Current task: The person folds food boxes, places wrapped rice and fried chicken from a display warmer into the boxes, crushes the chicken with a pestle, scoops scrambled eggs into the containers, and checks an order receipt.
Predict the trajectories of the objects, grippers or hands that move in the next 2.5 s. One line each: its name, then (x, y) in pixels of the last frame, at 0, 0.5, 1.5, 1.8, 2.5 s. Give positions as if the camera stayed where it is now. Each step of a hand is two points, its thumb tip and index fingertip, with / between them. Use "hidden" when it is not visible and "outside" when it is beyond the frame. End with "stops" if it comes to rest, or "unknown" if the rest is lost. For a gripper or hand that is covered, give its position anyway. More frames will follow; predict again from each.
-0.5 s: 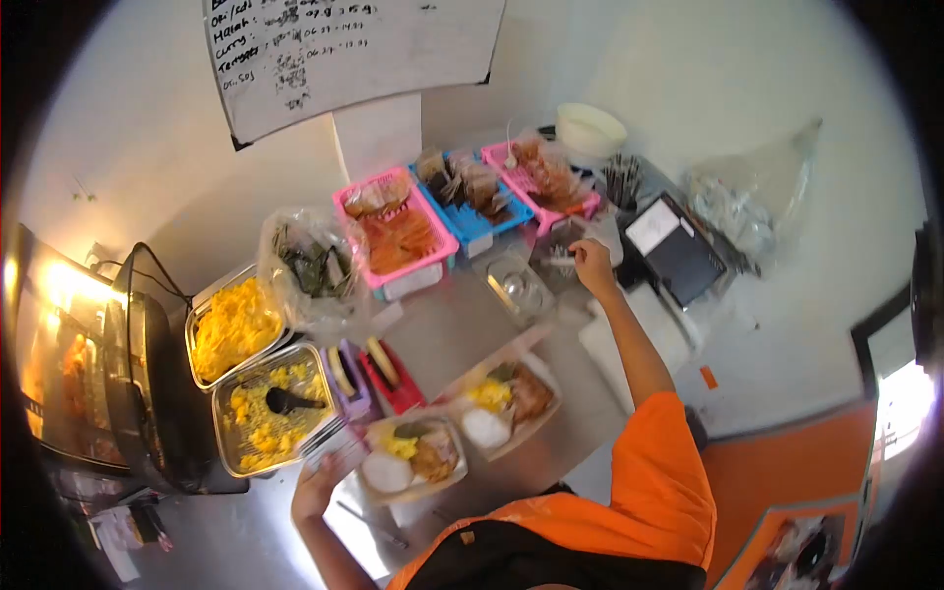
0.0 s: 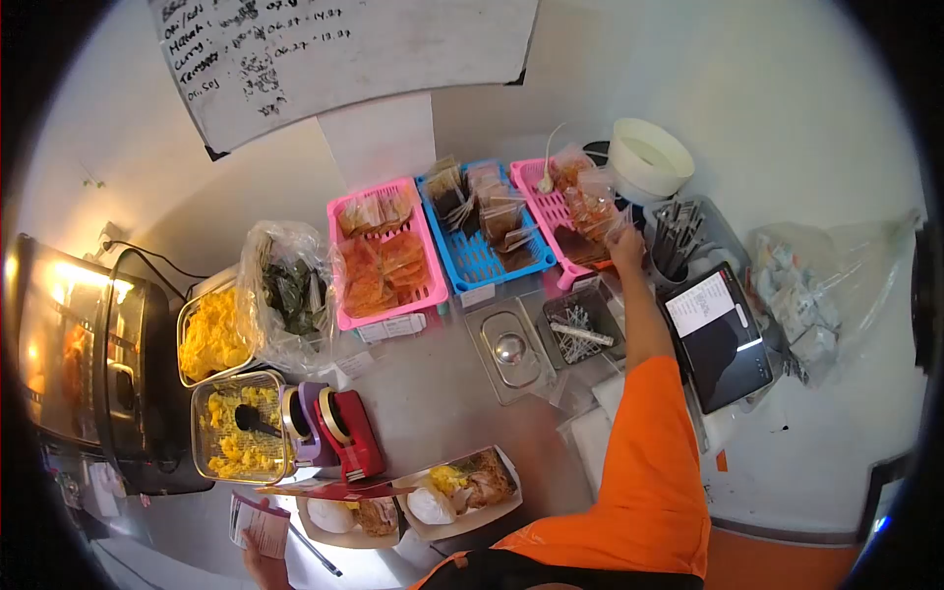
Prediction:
paper order receipt: (260, 527) (263, 519) (270, 515) (279, 535) (265, 573)
clear packet of red sauce: hidden hidden (571, 305) (459, 542) (400, 575)
clear packet of red sauce: hidden hidden (627, 316) (488, 508) (315, 561)
left hand: (241, 533)/(249, 506) (243, 526)/(252, 500) (251, 524)/(269, 508) (260, 542)/(273, 514) (247, 578)/(256, 551)
right hand: (614, 235)/(621, 233) (625, 230)/(628, 222) (611, 282)/(620, 267) (476, 501)/(471, 495) (305, 561)/(284, 544)

